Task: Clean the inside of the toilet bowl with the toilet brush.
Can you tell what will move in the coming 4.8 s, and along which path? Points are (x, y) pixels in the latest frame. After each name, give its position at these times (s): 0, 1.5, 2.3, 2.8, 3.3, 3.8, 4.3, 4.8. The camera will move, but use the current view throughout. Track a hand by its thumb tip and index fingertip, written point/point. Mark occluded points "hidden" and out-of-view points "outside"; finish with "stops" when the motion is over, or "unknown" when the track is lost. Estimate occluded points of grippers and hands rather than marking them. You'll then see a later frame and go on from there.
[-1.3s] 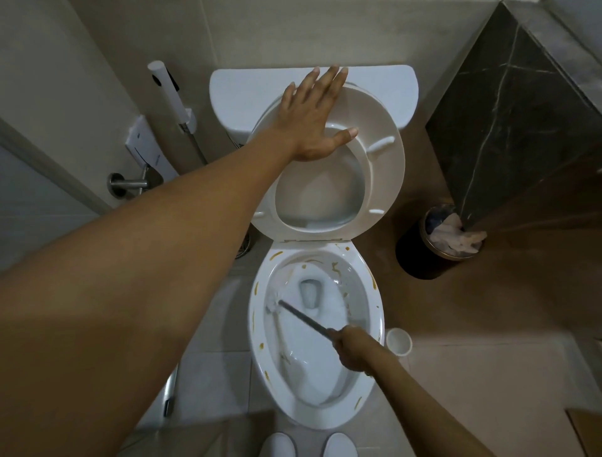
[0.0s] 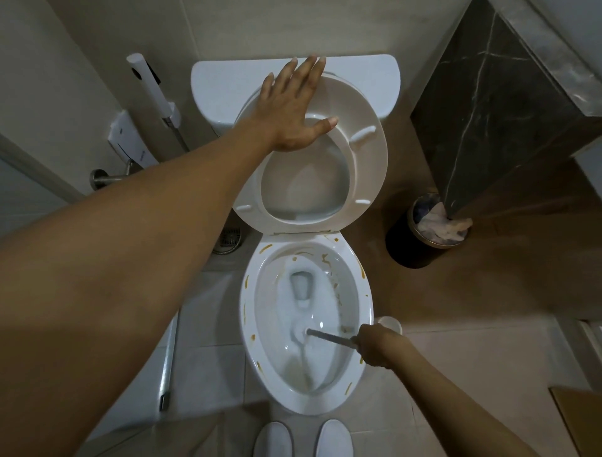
toilet brush with white bristles: (330, 338) (328, 345) (301, 316) (308, 334) (326, 355) (305, 330) (329, 285) (333, 290)
right hand: (363, 347)/(362, 343) (359, 341)/(360, 340) (333, 320)/(328, 325) (344, 350)/(333, 341) (363, 358)/(364, 369) (338, 338)/(336, 346) (350, 310)/(346, 306) (350, 316)/(351, 315)

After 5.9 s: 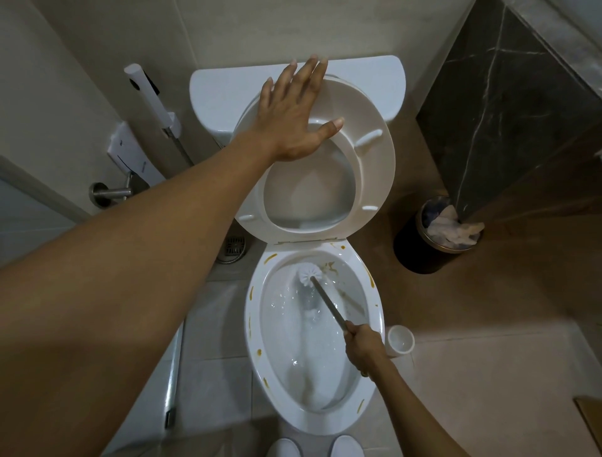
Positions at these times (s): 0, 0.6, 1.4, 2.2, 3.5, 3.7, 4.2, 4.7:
toilet brush with white bristles: (329, 303) (309, 337) (310, 311) (338, 314) (360, 291) (367, 319) (371, 334) (367, 315)
right hand: (349, 327)/(348, 328) (344, 339)/(339, 340) (343, 327)/(337, 321) (361, 336)/(359, 336) (388, 307)/(386, 301) (393, 324)/(392, 316) (400, 325)/(398, 322) (397, 322)/(399, 322)

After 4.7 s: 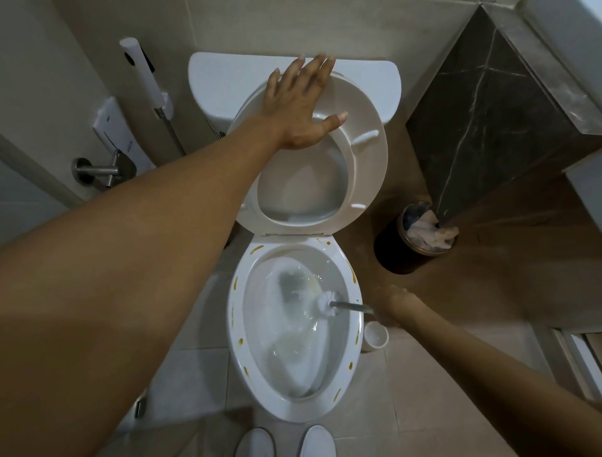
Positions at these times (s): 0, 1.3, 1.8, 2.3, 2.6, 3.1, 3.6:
toilet brush with white bristles: (352, 306) (351, 298) (346, 291) (350, 307) (299, 292) (306, 294) (325, 297)
right hand: (379, 314)/(381, 315) (375, 301)/(374, 296) (374, 313)/(372, 307) (374, 337)/(369, 333) (325, 315)/(323, 313) (331, 317)/(329, 315) (348, 324)/(347, 329)

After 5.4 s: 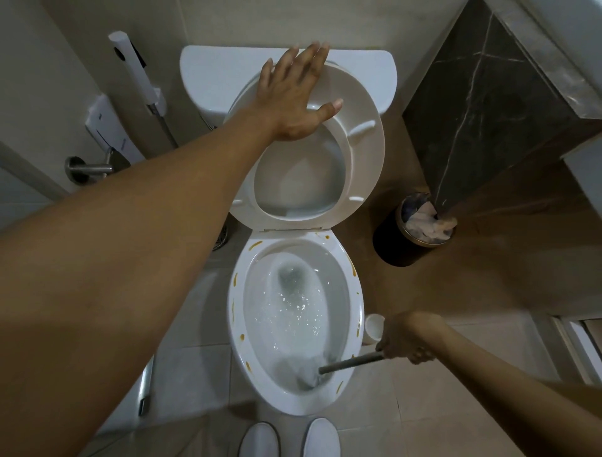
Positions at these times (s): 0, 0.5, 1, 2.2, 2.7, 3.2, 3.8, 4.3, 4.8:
toilet brush with white bristles: (349, 363) (336, 363) (323, 363) (294, 291) (302, 315) (319, 324) (312, 310) (311, 305) (333, 290)

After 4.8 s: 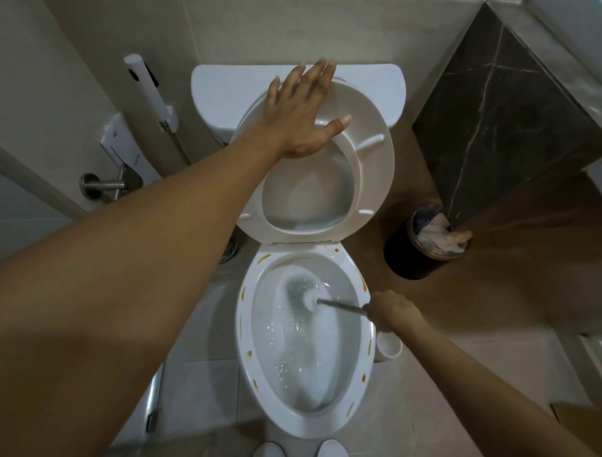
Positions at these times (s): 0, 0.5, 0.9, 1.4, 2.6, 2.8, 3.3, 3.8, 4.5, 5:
toilet brush with white bristles: (342, 306) (353, 306) (361, 308) (319, 287) (299, 313) (300, 333) (308, 334) (318, 350) (337, 349) (361, 330)
right hand: (374, 311)/(370, 307) (383, 313)/(380, 313) (391, 311)/(388, 303) (353, 303)/(346, 297) (330, 339)/(325, 334) (338, 335)/(334, 337) (347, 333)/(345, 338) (359, 342)/(354, 346) (375, 342)/(368, 343) (400, 313)/(404, 321)

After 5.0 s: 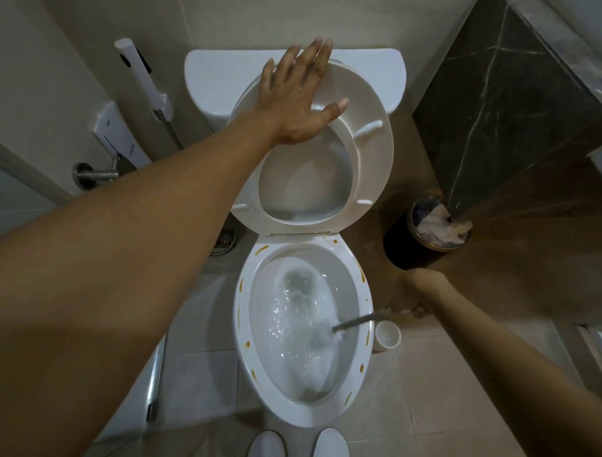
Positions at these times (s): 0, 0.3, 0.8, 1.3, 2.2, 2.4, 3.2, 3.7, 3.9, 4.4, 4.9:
toilet brush with white bristles: (358, 320) (361, 316) (318, 296) (320, 311) (317, 302) (316, 300) (282, 297) (272, 285) (266, 281) (269, 285) (277, 287)
left hand: (340, 100)/(325, 41) (340, 100)/(326, 39) (341, 101)/(326, 40) (341, 101)/(326, 40) (341, 100)/(325, 42) (340, 101)/(324, 43) (288, 117)/(275, 62) (197, 172)/(189, 143) (210, 161)/(203, 130) (223, 161)/(211, 124) (223, 160)/(211, 124)
right hand: (398, 303)/(402, 311) (396, 303)/(403, 309) (346, 296)/(347, 296) (354, 310)/(346, 307) (338, 317)/(338, 319) (333, 316)/(336, 320) (287, 315)/(291, 322) (273, 300)/(280, 307) (267, 297)/(275, 303) (268, 300)/(278, 306) (275, 298)/(284, 305)

